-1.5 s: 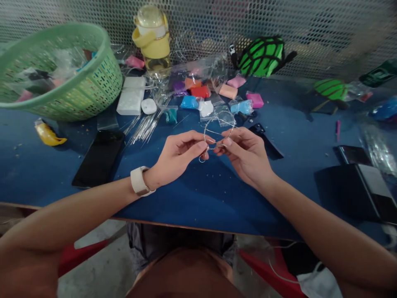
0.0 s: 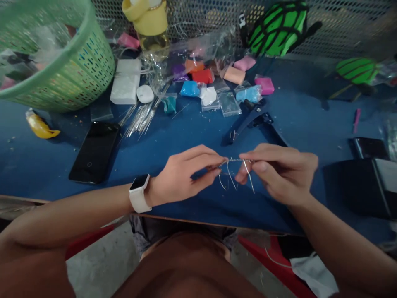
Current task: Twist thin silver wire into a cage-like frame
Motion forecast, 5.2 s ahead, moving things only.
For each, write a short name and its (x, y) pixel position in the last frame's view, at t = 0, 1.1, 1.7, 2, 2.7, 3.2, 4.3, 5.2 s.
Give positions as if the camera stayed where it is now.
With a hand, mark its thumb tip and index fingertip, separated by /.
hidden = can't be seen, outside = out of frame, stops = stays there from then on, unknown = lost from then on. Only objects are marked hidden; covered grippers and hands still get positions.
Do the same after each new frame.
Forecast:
oval silver wire cage frame: (234, 171) (223, 159) (214, 159) (211, 156) (217, 161) (214, 163) (215, 164) (216, 165)
left hand: (219, 169)/(225, 166) (219, 157)/(223, 154) (217, 147)/(218, 145) (219, 147)/(212, 142) (215, 147)/(217, 149) (212, 149)/(213, 151) (210, 150)/(216, 154) (210, 154)/(211, 160)
right hand: (245, 163)/(240, 155) (234, 147)/(227, 148) (223, 146)/(218, 146) (215, 140)/(210, 141) (221, 143)/(215, 147) (220, 146)/(215, 152) (223, 147)/(215, 152) (222, 149)/(215, 157)

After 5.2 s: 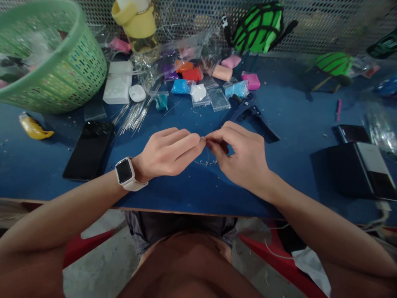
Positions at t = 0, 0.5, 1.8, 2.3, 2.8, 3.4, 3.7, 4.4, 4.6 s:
oval silver wire cage frame: (207, 154) (204, 153) (211, 125) (215, 123) (213, 120) (215, 119) (213, 119) (202, 139) (207, 136)
left hand: (200, 143)/(202, 149) (204, 139)/(199, 142) (196, 224)/(201, 219) (217, 202)/(212, 171) (222, 205)/(209, 168) (227, 236)/(228, 204) (200, 250)/(204, 236) unknown
right hand: (211, 139)/(205, 147) (209, 136)/(203, 141) (219, 119)/(215, 121) (221, 116)/(217, 117) (220, 114)/(216, 115) (222, 113)/(218, 115) (222, 113)/(216, 116) (201, 133)/(203, 135) (205, 130)/(207, 132)

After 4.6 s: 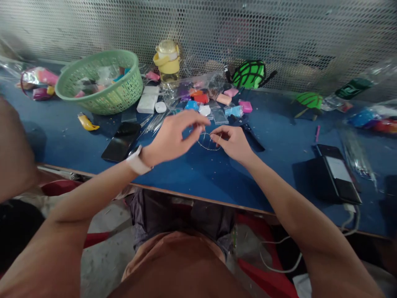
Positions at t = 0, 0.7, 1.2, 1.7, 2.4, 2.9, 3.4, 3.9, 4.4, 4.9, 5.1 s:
oval silver wire cage frame: (209, 141) (203, 145) (204, 151) (203, 146) (205, 146) (205, 144) (204, 146) (204, 138) (206, 147) (204, 152) (204, 150)
short thin silver wire piece: hidden hidden hidden hidden hidden hidden (216, 115) (209, 130) (212, 139) (213, 133) (211, 135)
left hand: (200, 131)/(209, 133) (200, 138)/(203, 142) (201, 143)/(202, 146) (198, 139)/(206, 140) (202, 143)/(210, 146) (202, 141)/(209, 142) (195, 141)/(201, 138) (199, 129)/(202, 133) (204, 141)/(206, 143) (205, 144)/(207, 146) (204, 143)/(207, 147)
right hand: (208, 135)/(209, 138) (220, 141)/(213, 134) (224, 140)/(235, 138) (218, 126)/(215, 125) (193, 129)/(190, 122) (192, 130)/(190, 123) (215, 116)/(215, 116) (217, 133)/(212, 134) (216, 137)/(215, 140) (209, 132)/(210, 136) (208, 133)/(209, 136)

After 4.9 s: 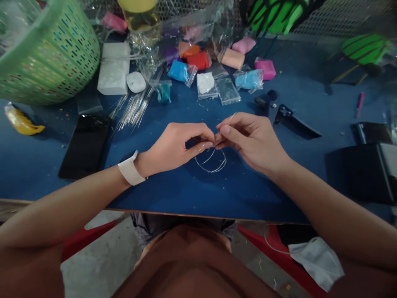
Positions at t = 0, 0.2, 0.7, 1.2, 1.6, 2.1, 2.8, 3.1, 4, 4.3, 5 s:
short thin silver wire piece: (223, 127) (220, 129) (221, 131) (228, 123) (229, 121) (230, 118) (210, 130) (208, 125) (215, 134) (216, 135) (218, 136)
left hand: (210, 141)/(213, 145) (208, 141)/(213, 146) (206, 141)/(211, 145) (204, 142)/(210, 144) (192, 149)/(211, 150) (191, 145)/(214, 149) (206, 133)/(203, 142) (202, 126)/(193, 139) (213, 134)/(214, 137) (228, 146)/(219, 143) (219, 146)/(218, 146)
right hand: (218, 127)/(218, 130) (216, 129)/(216, 128) (214, 139)/(217, 131) (219, 124)/(221, 119) (222, 120)/(220, 113) (222, 124)/(218, 117) (212, 133)/(208, 134) (211, 135)/(208, 131) (221, 129)/(216, 132) (221, 131)/(213, 134) (214, 150)/(220, 142)

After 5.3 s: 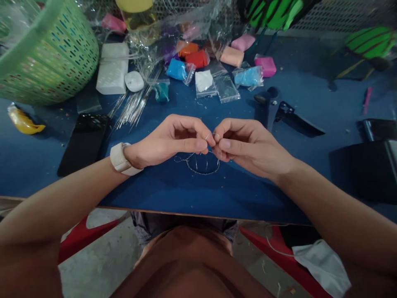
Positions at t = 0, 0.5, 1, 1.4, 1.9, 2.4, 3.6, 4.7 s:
short thin silver wire piece: (215, 138) (212, 142) (214, 144) (212, 140) (212, 131) (213, 133) (214, 148) (212, 143)
left hand: (214, 146)/(213, 147) (218, 143)/(216, 153) (217, 154)/(217, 154) (218, 157)/(216, 148) (216, 144)/(214, 141) (219, 158)/(215, 144) (216, 176)/(209, 159) (205, 134)/(207, 142)
right hand: (214, 148)/(217, 144) (211, 162)/(215, 145) (212, 158)/(216, 145) (208, 147)/(213, 141) (208, 148)/(215, 143) (212, 153)/(216, 145) (213, 167)/(217, 160) (200, 156)/(209, 150)

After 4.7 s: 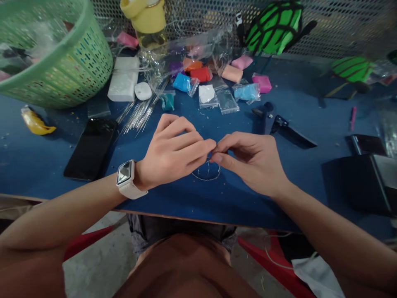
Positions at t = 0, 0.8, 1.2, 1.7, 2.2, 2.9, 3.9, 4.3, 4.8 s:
oval silver wire cage frame: (206, 170) (206, 170) (206, 170) (206, 170) (206, 170) (206, 170) (208, 138) stops
short thin silver wire piece: (215, 151) (219, 145) (215, 143) (217, 143) (218, 145) (217, 139) (229, 127) stops
left hand: (209, 142)/(210, 150) (213, 144)/(214, 151) (210, 142)/(210, 147) (225, 160)/(215, 155) (226, 169)/(213, 157) (193, 162)/(192, 156) (199, 126)/(195, 132) (203, 127)/(207, 129) (210, 128)/(208, 132)
right hand: (204, 162)/(212, 157) (209, 164)/(217, 155) (210, 166)/(215, 152) (215, 165)/(221, 153) (213, 162)/(221, 150) (218, 140)/(218, 143) (222, 132)/(230, 132) (217, 135)/(227, 134) (218, 137)/(228, 136)

